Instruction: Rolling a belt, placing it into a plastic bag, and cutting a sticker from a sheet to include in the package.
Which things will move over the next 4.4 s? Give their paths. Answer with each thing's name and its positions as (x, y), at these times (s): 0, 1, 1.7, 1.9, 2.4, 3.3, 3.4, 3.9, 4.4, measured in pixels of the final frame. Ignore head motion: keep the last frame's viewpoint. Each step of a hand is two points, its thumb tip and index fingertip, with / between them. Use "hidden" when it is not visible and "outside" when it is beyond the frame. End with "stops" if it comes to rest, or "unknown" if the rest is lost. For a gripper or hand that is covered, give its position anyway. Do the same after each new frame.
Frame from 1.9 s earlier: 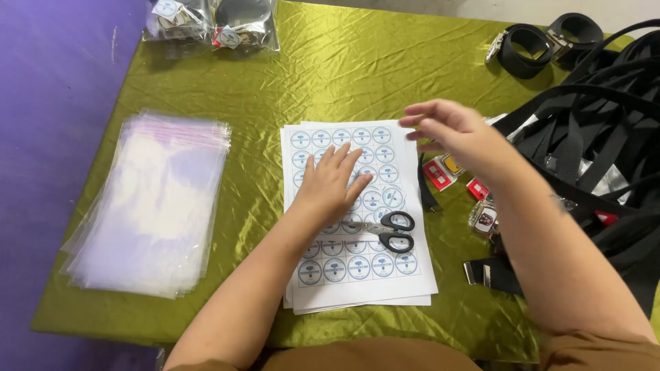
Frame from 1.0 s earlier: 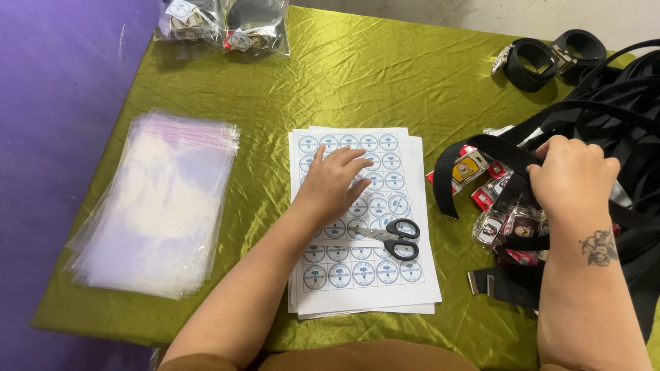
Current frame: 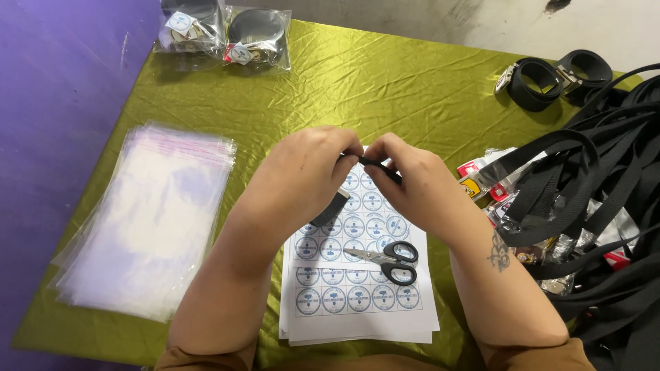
black belt with yellow buckle and red tag: (376, 165) (392, 197) (417, 153) (409, 182) (397, 191) (370, 159) (365, 148) (387, 196) (374, 159)
left hand: (348, 159)/(354, 154) (339, 163)/(355, 160) (405, 172)/(410, 134) (369, 180)/(370, 179) (373, 185)/(374, 187) (323, 137)/(329, 147) (303, 120)/(311, 131) (392, 181)/(385, 183) (363, 132)/(349, 136)
right hand: (370, 172)/(371, 162) (422, 207)/(421, 217) (429, 165)/(412, 131) (413, 212)/(403, 143) (423, 201)/(406, 153) (451, 184)/(440, 135) (471, 177)/(460, 129) (427, 203)/(409, 159) (458, 184)/(454, 134)

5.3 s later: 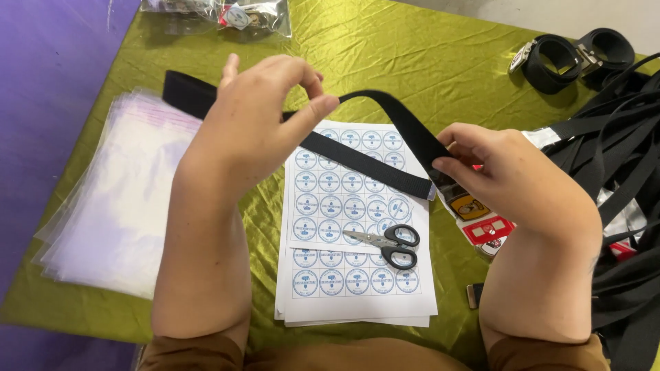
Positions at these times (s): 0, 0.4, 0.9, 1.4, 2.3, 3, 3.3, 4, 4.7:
black belt with yellow buckle and red tag: (345, 129) (343, 140) (324, 141) (319, 134) (402, 142) (411, 153) (394, 158) (387, 168) (389, 177)
left hand: (335, 98)/(317, 108) (317, 112)/(350, 108) (371, 182)/(391, 139) (378, 212)/(376, 168) (285, 176)/(287, 168) (332, 192)/(327, 172) (341, 204)/(339, 183) (329, 184)/(340, 183) (350, 200)/(355, 200)
right hand: (439, 165)/(439, 160) (428, 170)/(432, 163) (408, 180)/(415, 174) (383, 137)/(383, 119) (541, 68)/(556, 51) (491, 134)/(507, 130) (453, 145)/(472, 155) (408, 222)/(409, 211) (443, 199)/(443, 190)

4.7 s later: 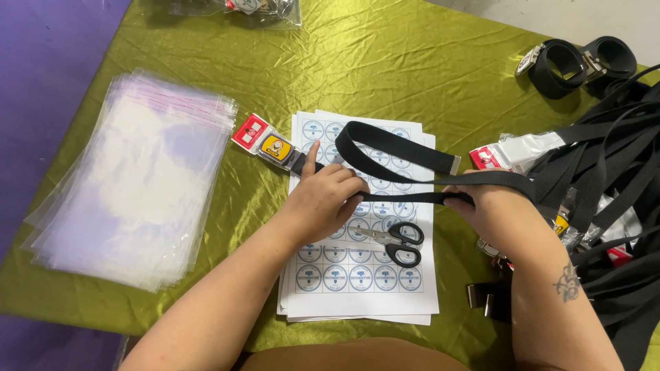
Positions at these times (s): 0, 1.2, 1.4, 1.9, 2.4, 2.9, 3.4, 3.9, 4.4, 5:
black belt with yellow buckle and red tag: (397, 175) (411, 233) (407, 222) (423, 247) (397, 243) (393, 233) (379, 197) (377, 187) (384, 183) (393, 181)
left hand: (358, 197)/(363, 198) (400, 245)/(408, 200) (394, 216)/(391, 219) (388, 254)/(375, 252) (355, 205)/(368, 183) (325, 190)/(323, 186) (340, 199)/(347, 195) (317, 183)/(337, 180) (327, 184)/(336, 182) (324, 185)/(334, 184)
right hand: (449, 200)/(449, 191) (431, 242)/(452, 241) (419, 234)/(433, 230) (537, 184)/(518, 184) (507, 177)/(494, 170) (461, 168)/(459, 162) (432, 182)/(419, 158) (461, 161)/(477, 129) (439, 190)/(426, 192) (448, 153)/(446, 143)

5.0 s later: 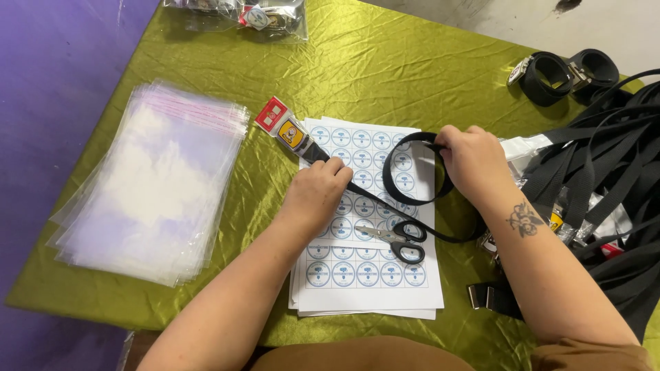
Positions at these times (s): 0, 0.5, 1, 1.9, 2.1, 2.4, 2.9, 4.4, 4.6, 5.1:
black belt with yellow buckle and red tag: (397, 180) (390, 172) (381, 166) (386, 160) (384, 158) (383, 152) (404, 151) (378, 162) (370, 168) (365, 167)
left hand: (333, 184)/(343, 183) (331, 187)/(343, 183) (332, 187)/(343, 181) (353, 184)/(358, 182) (348, 176)/(351, 177) (339, 175)/(337, 173) (349, 186)/(338, 178) (339, 159)/(329, 168) (325, 163)/(321, 135) (314, 166)/(313, 122)
right hand: (449, 154)/(446, 145) (387, 168)/(391, 152) (419, 168)/(415, 176) (380, 194)/(376, 186) (394, 194)/(390, 186) (427, 180)/(424, 170) (453, 180)/(437, 159) (426, 155)/(412, 132) (415, 160)/(397, 145) (410, 156)/(400, 133)

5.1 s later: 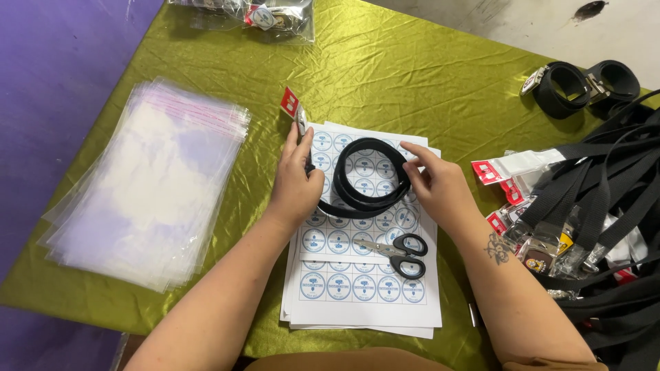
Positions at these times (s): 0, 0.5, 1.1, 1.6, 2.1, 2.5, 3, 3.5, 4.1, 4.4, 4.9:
black belt with yellow buckle and red tag: (364, 177) (364, 164) (365, 164) (366, 154) (366, 154) (366, 153) (362, 189) (364, 185) (385, 189) (384, 189) (375, 185)
sheet of round blue stickers: (362, 193) (362, 193) (362, 193) (360, 197) (361, 229) stops
black-handled scissors: (392, 250) (392, 250) (392, 250) (391, 254) (399, 281) stops
left hand: (311, 175)/(312, 129) (334, 174)/(335, 139) (330, 171)/(338, 150) (331, 209)/(330, 211) (341, 245)/(341, 234) (336, 168)/(320, 144) (338, 170)/(308, 125) (317, 176)/(324, 135) (282, 159)/(283, 113) (296, 165)/(299, 119) (333, 183)/(330, 122)
right hand: (411, 168)/(402, 144) (400, 216)/(397, 208) (396, 234)/(395, 224) (396, 240)/(380, 217) (393, 265)/(385, 256) (368, 211)/(361, 177) (373, 243)/(386, 224) (359, 230)/(355, 220) (413, 221)/(407, 215) (376, 229)/(375, 196) (407, 212)/(399, 210)

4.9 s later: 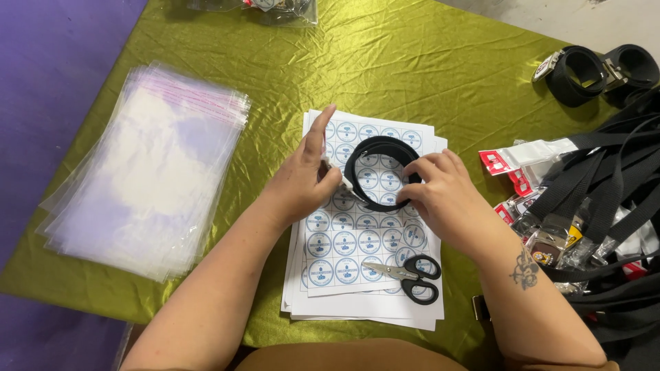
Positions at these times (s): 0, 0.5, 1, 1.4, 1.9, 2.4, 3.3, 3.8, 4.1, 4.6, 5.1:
black belt with yellow buckle and red tag: (378, 174) (391, 163) (389, 170) (381, 172) (373, 163) (373, 164) (382, 164) (375, 163) (383, 162) stops
left hand: (335, 172)/(333, 107) (355, 197)/(358, 181) (320, 165)/(324, 157) (343, 181)/(356, 156) (352, 195)/(357, 174) (352, 194)/(352, 178) (359, 180)/(361, 175) (345, 173)/(353, 167) (260, 117)/(220, 85) (247, 133)/(234, 125) (230, 131)/(227, 130)
right hand: (411, 202)/(403, 200) (379, 204)/(376, 176) (391, 204)/(385, 191) (411, 197)/(399, 198) (377, 205)/(374, 183) (396, 199)/(390, 181) (380, 197)/(376, 183) (391, 200)/(385, 176) (391, 197)/(386, 184) (386, 207)/(383, 178) (385, 206)/(384, 175)

